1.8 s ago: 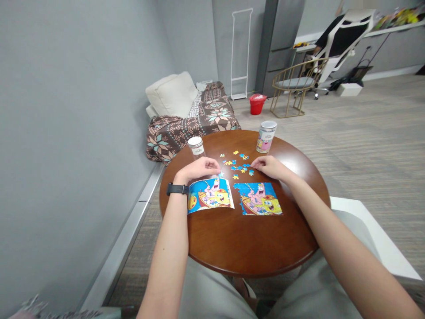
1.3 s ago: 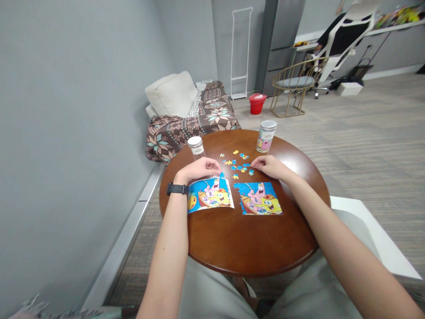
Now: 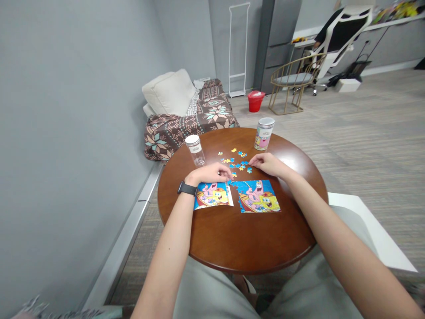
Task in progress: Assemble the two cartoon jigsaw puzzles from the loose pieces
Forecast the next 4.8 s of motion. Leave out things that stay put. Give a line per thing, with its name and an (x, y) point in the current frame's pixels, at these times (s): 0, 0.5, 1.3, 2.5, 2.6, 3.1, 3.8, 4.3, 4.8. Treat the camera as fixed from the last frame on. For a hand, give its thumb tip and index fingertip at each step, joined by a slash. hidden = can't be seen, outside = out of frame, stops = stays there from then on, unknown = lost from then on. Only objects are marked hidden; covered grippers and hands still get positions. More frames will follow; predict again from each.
blue puzzle piece: (229, 182) (228, 182) (228, 180) (220, 173) (221, 173) (221, 173) hidden hidden hidden
blue puzzle piece with pale marking: (250, 170) (250, 170) (250, 170) (250, 170) (250, 169) (261, 162) hidden hidden hidden
left hand: (227, 181)/(232, 182) (228, 183)/(228, 182) (227, 180)/(231, 182) (219, 174)/(217, 173) (221, 175)/(218, 174) (222, 173)/(222, 173) (224, 170)/(232, 165) (223, 170)/(230, 167) (224, 168)/(228, 167)
right hand: (254, 166)/(248, 166) (255, 165)/(248, 166) (254, 165)/(248, 166) (249, 172)/(246, 168) (250, 171)/(246, 167) (265, 164)/(257, 161) (241, 169)/(236, 167) (250, 164)/(245, 161) (248, 165)/(246, 164)

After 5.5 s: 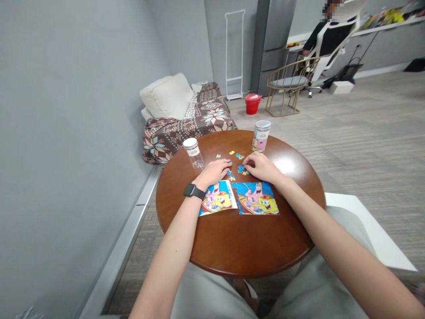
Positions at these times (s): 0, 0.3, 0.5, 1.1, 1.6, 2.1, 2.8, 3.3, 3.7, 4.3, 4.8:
blue puzzle piece: (244, 166) (233, 178) (232, 182) (237, 184) stops
blue puzzle piece: hidden hidden hidden hidden hidden hidden hidden hidden (219, 175) (221, 176) (233, 184)
left hand: (228, 169)/(232, 167) (229, 168)/(230, 168) (229, 168)/(228, 166) (226, 173)/(228, 168) (237, 184)/(237, 178) (235, 185)/(236, 180) (237, 189)/(236, 184) (227, 191)/(222, 180) (211, 196)/(206, 182) (220, 179)/(219, 176) (233, 183)/(232, 183)
right hand: (245, 166)/(243, 166) (239, 187)/(235, 180) (235, 188)/(231, 183) (239, 189)/(236, 186) (245, 185)/(242, 181) (245, 187)/(242, 184) (243, 189)/(242, 185) (243, 186)/(242, 184) (242, 183)/(242, 183) stops

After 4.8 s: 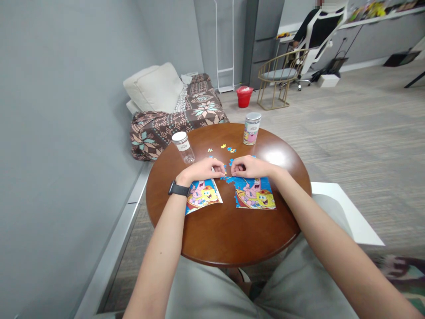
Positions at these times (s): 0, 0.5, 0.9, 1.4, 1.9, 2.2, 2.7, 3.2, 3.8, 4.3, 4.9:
left hand: (225, 177)/(223, 177) (224, 178)/(223, 178) (225, 178)/(222, 179) (224, 179)/(222, 180) (225, 181)/(221, 181) (226, 182)/(223, 181) (230, 181)/(222, 180) (235, 185)/(241, 183) (236, 185)/(240, 182) (222, 172)/(218, 177) (219, 171)/(215, 175)
right hand: (236, 176)/(233, 176) (235, 180)/(233, 179) (233, 180)/(232, 179) (231, 182)/(229, 178) (232, 182)/(228, 178) (239, 183)/(233, 175) (235, 180)/(232, 175) (232, 157)/(233, 169) (234, 151)/(235, 166) (230, 159)/(234, 174) (245, 156)/(237, 156)

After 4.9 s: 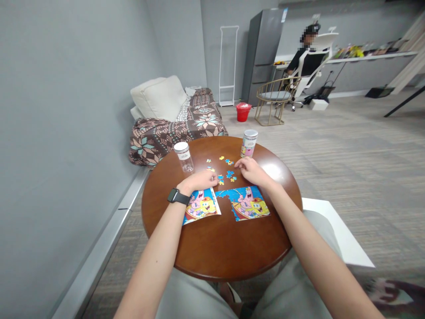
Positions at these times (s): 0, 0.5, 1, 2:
left hand: (217, 182)/(213, 186) (222, 185)/(219, 181) (219, 182)/(222, 181) (216, 183)/(218, 180)
right hand: (242, 169)/(234, 168) (232, 181)/(227, 179) (236, 176)/(232, 175) (238, 176)/(233, 176)

